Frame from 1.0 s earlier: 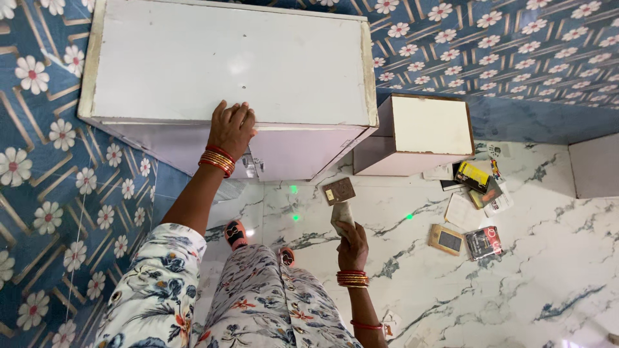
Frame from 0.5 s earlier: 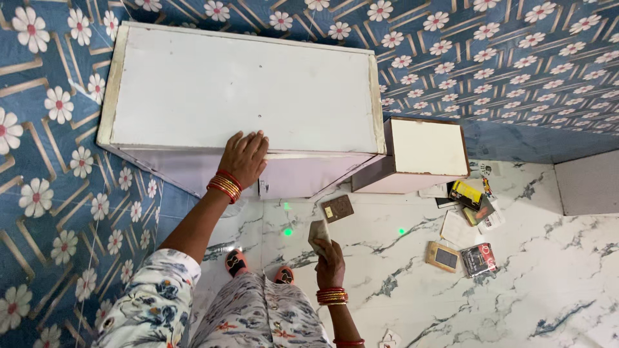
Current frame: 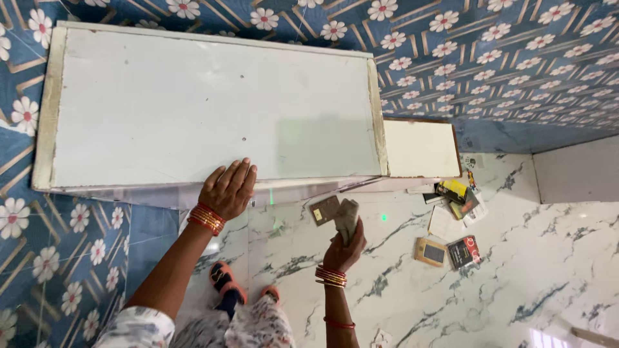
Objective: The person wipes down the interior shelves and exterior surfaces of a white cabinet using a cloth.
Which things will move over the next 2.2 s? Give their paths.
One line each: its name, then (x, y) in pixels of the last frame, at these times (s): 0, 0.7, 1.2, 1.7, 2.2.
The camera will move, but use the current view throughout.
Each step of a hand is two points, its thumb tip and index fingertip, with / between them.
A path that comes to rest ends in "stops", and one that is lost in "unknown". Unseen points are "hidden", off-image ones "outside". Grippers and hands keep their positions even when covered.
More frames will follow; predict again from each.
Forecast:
grey-beige cleaning cloth: (346, 218) (347, 194) (322, 195) (266, 184) (306, 174)
right hand: (344, 236)/(362, 220) (332, 197)/(357, 199) (307, 194)/(317, 196) (259, 182)/(244, 189) (307, 175)/(289, 176)

